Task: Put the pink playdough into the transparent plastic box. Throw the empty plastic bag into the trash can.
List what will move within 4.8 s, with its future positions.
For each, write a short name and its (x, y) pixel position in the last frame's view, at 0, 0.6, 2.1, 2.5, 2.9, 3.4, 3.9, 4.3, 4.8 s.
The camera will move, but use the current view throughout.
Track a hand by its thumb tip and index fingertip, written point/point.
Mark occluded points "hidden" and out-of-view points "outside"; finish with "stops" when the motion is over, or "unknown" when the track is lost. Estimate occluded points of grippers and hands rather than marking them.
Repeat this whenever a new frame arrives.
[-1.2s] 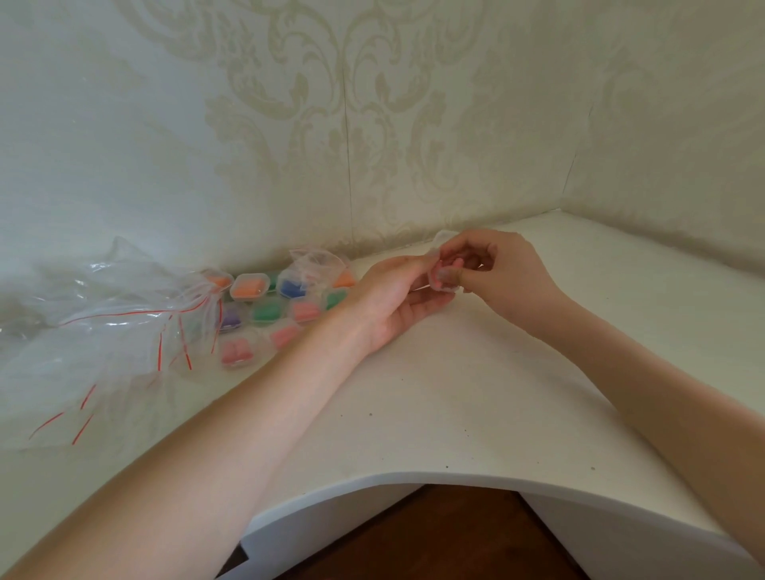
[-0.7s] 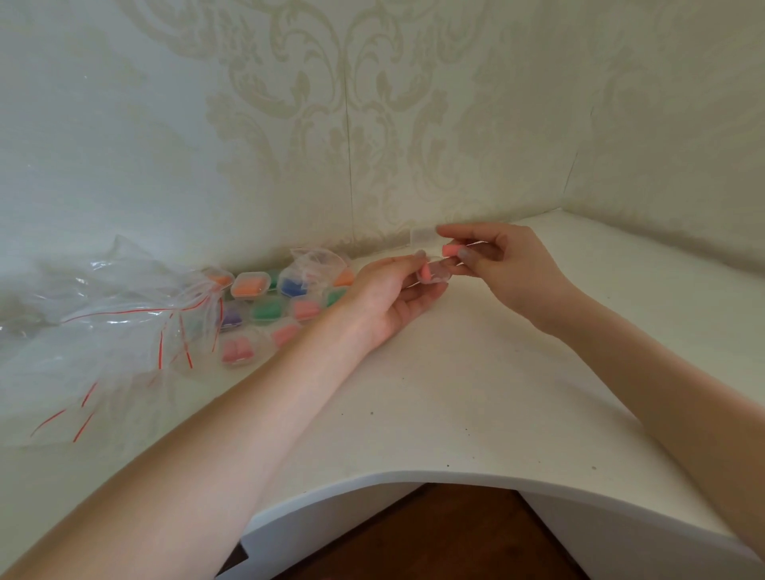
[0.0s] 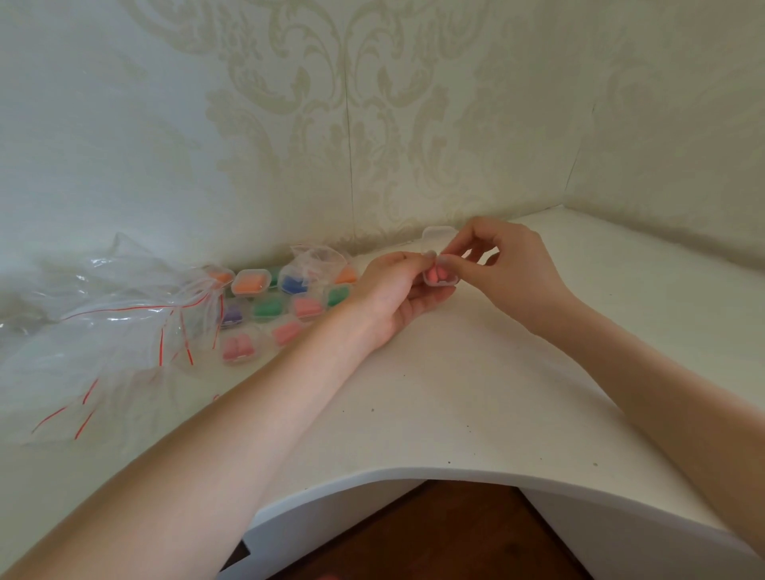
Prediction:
small transparent plastic box: (440, 273) (441, 275) (464, 251) (444, 262) (419, 283) (388, 309) stops
pink playdough piece: (443, 274) (445, 276) (464, 250) (440, 269) (416, 287) (388, 309) stops
bunch of clear zip bags with red lines: (126, 330) (126, 330) (126, 330) (126, 330) (126, 330) (126, 330) (132, 371) (23, 346) (92, 402)
small clear zip bag: (318, 263) (318, 263) (318, 263) (318, 263) (318, 263) (311, 246) (304, 229) (111, 343) (150, 329)
left hand: (435, 260)/(441, 266) (438, 258)/(445, 267) (429, 249)/(460, 262) (434, 239)/(459, 257) (396, 246)/(400, 232) (361, 222)/(350, 212) (180, 336)/(142, 320) (34, 320)/(43, 318) (120, 340)/(123, 298)
right hand: (439, 257)/(447, 261) (443, 259)/(445, 263) (444, 249)/(459, 259) (436, 261)/(427, 253) (401, 302)/(380, 291) (363, 263)/(351, 230) (310, 231)/(301, 226) (168, 349)/(112, 346) (206, 341)/(182, 335)

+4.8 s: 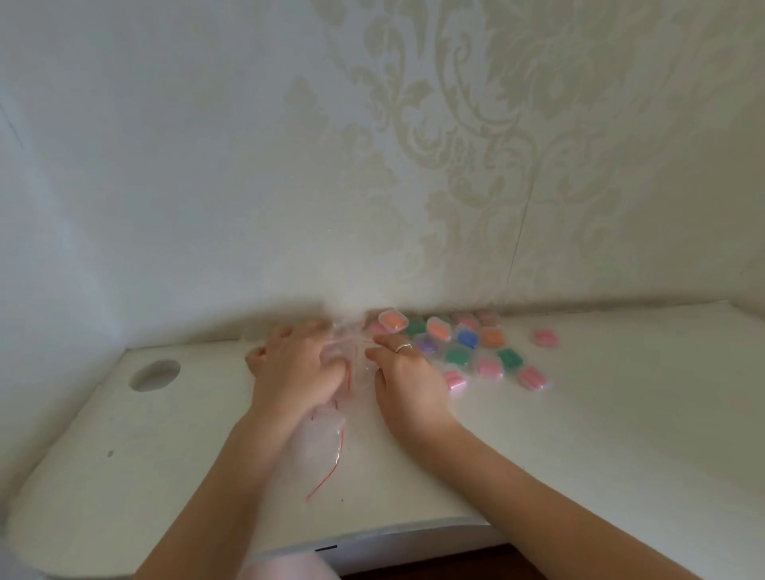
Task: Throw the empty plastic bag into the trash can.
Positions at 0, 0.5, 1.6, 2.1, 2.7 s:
bunch of clear zip bags with red lines: (313, 395) (311, 368) (627, 406) outside hidden
left hand: (334, 354)/(335, 323) (321, 344)/(327, 308) (664, 447)/(712, 432) unknown
right hand: (389, 370)/(369, 360) (399, 370)/(363, 359) (650, 410)/(653, 377) outside unknown

